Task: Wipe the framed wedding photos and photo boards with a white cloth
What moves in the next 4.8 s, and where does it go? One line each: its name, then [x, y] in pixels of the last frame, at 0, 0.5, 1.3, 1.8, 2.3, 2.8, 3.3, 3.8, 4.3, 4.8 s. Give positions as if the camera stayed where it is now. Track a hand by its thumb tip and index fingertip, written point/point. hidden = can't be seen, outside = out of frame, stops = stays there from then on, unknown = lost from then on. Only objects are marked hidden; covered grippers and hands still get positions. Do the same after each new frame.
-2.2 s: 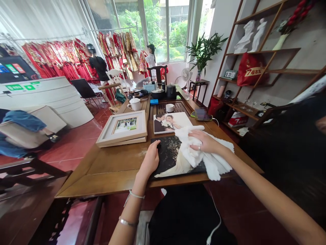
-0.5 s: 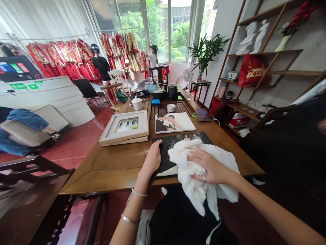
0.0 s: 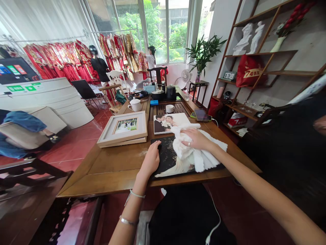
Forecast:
white cloth: [197, 148] [192, 171] [179, 158] [177, 163] [188, 176] [206, 147] [215, 163] [211, 154] [208, 164] [204, 155]
left hand: [157, 150]/[162, 142] [158, 152]/[162, 143] [153, 148]/[157, 148] [156, 142]/[153, 136] [158, 146]/[157, 138] [161, 149]/[160, 143] [161, 149]/[160, 143] [160, 149]/[160, 143] stops
right hand: [182, 142]/[179, 133] [183, 178]/[174, 165] [164, 161]/[159, 149] [159, 158]/[159, 150] [178, 183]/[172, 172] [194, 142]/[190, 133] [204, 160]/[199, 149] [199, 150]/[194, 141] [196, 160]/[191, 151] [191, 151]/[187, 143]

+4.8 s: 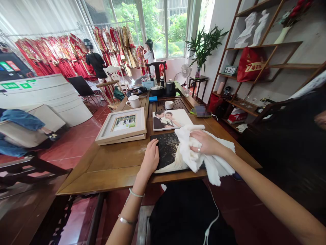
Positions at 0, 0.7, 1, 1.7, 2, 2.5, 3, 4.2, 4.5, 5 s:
white cloth: [204, 151] [204, 166] [201, 149] [203, 169] [197, 150] [190, 158] [202, 161] [196, 159] [189, 148] [190, 171]
right hand: [190, 147]/[187, 139] [193, 166]/[186, 155] [186, 146]/[182, 137] [194, 173]/[186, 160] [183, 148]/[179, 139] [175, 158]/[170, 147] [192, 161]/[185, 150] [183, 158]/[179, 147] [172, 143]/[170, 134] [175, 177]/[169, 159]

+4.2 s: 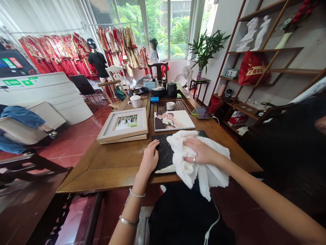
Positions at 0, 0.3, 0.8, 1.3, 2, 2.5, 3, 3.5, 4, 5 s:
white cloth: [198, 161] [191, 149] [191, 172] [181, 150] [182, 163] [195, 171] [212, 146] [215, 151] [216, 160] [212, 166]
left hand: [155, 149]/[161, 143] [155, 149]/[161, 143] [156, 150]/[162, 144] [154, 150]/[162, 145] [154, 146]/[154, 144] [157, 145]/[159, 144] [159, 147]/[162, 144] stops
right hand: [184, 159]/[180, 148] [173, 144]/[172, 135] [177, 178]/[170, 159] [170, 150]/[166, 141] [164, 165]/[162, 154] [184, 177]/[179, 167] [198, 140]/[195, 131] [201, 147]/[197, 139] [204, 156]/[200, 147] [204, 166]/[195, 154]

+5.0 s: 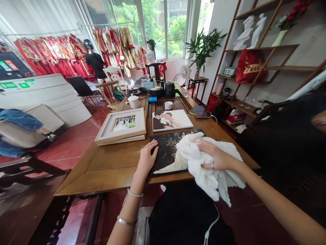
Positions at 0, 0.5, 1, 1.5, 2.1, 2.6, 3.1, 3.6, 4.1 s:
white cloth: [210, 165] [197, 144] [204, 169] [200, 145] [199, 169] [189, 149] [193, 172] [186, 152] [194, 172]
right hand: [202, 165]/[193, 153] [183, 139]/[180, 131] [198, 174]/[185, 160] [185, 142]/[182, 134] [191, 172]/[180, 160] [172, 144]/[169, 134] [183, 177]/[173, 162] [169, 148]/[166, 138] [185, 178]/[175, 164]

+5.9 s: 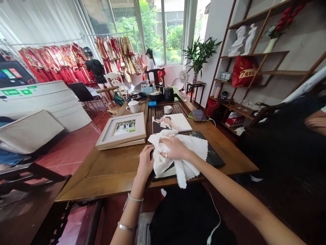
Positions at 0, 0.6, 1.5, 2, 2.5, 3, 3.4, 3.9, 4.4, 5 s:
white cloth: [177, 157] [190, 169] [199, 170] [205, 146] [218, 171] [207, 149] [215, 147] [222, 150] stops
dark wedding photo board with white back: [183, 156] [183, 155] [183, 155] [183, 156] [182, 155] [184, 154] [181, 156] [165, 154] [173, 129] [178, 147]
left hand: [153, 153]/[158, 149] [151, 152]/[157, 149] [150, 153]/[154, 150] [150, 153]/[155, 149] [151, 153]/[155, 149] [154, 149]/[150, 143] [157, 150]/[146, 144] [139, 136]/[130, 130] [150, 112]/[144, 106] [146, 158]/[148, 157]
right hand: [161, 154]/[158, 143] [176, 169]/[170, 156] [187, 176]/[180, 160] [190, 140]/[188, 132] [205, 172]/[198, 157] [193, 145]/[189, 136] [201, 140]/[198, 134] [184, 175]/[182, 147] [186, 154]/[186, 141] [196, 163]/[196, 151]

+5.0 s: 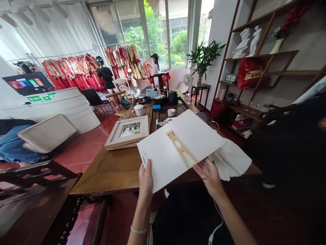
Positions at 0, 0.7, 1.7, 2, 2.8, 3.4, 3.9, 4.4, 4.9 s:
white cloth: [228, 158] [217, 152] [206, 152] [205, 153] [208, 152] [211, 166] [204, 145] [209, 170] [198, 146]
dark wedding photo board with white back: [178, 148] [160, 166] [182, 157] [179, 158] [180, 158] [181, 157] [182, 157] stops
left hand: [149, 158]/[151, 157] [133, 169]/[134, 170] [160, 159]/[153, 154] [158, 158]/[153, 152] [157, 158]/[154, 151] [158, 158]/[155, 151] [157, 159]/[155, 151] [157, 158]/[159, 150] [158, 157]/[161, 151]
right hand: [195, 163]/[196, 152] [206, 150]/[207, 143] [206, 151]/[204, 138] [206, 151]/[204, 138] [202, 152]/[201, 146] [204, 166]/[198, 155] [195, 143]/[193, 136] [205, 174]/[197, 159] [188, 143]/[184, 135]

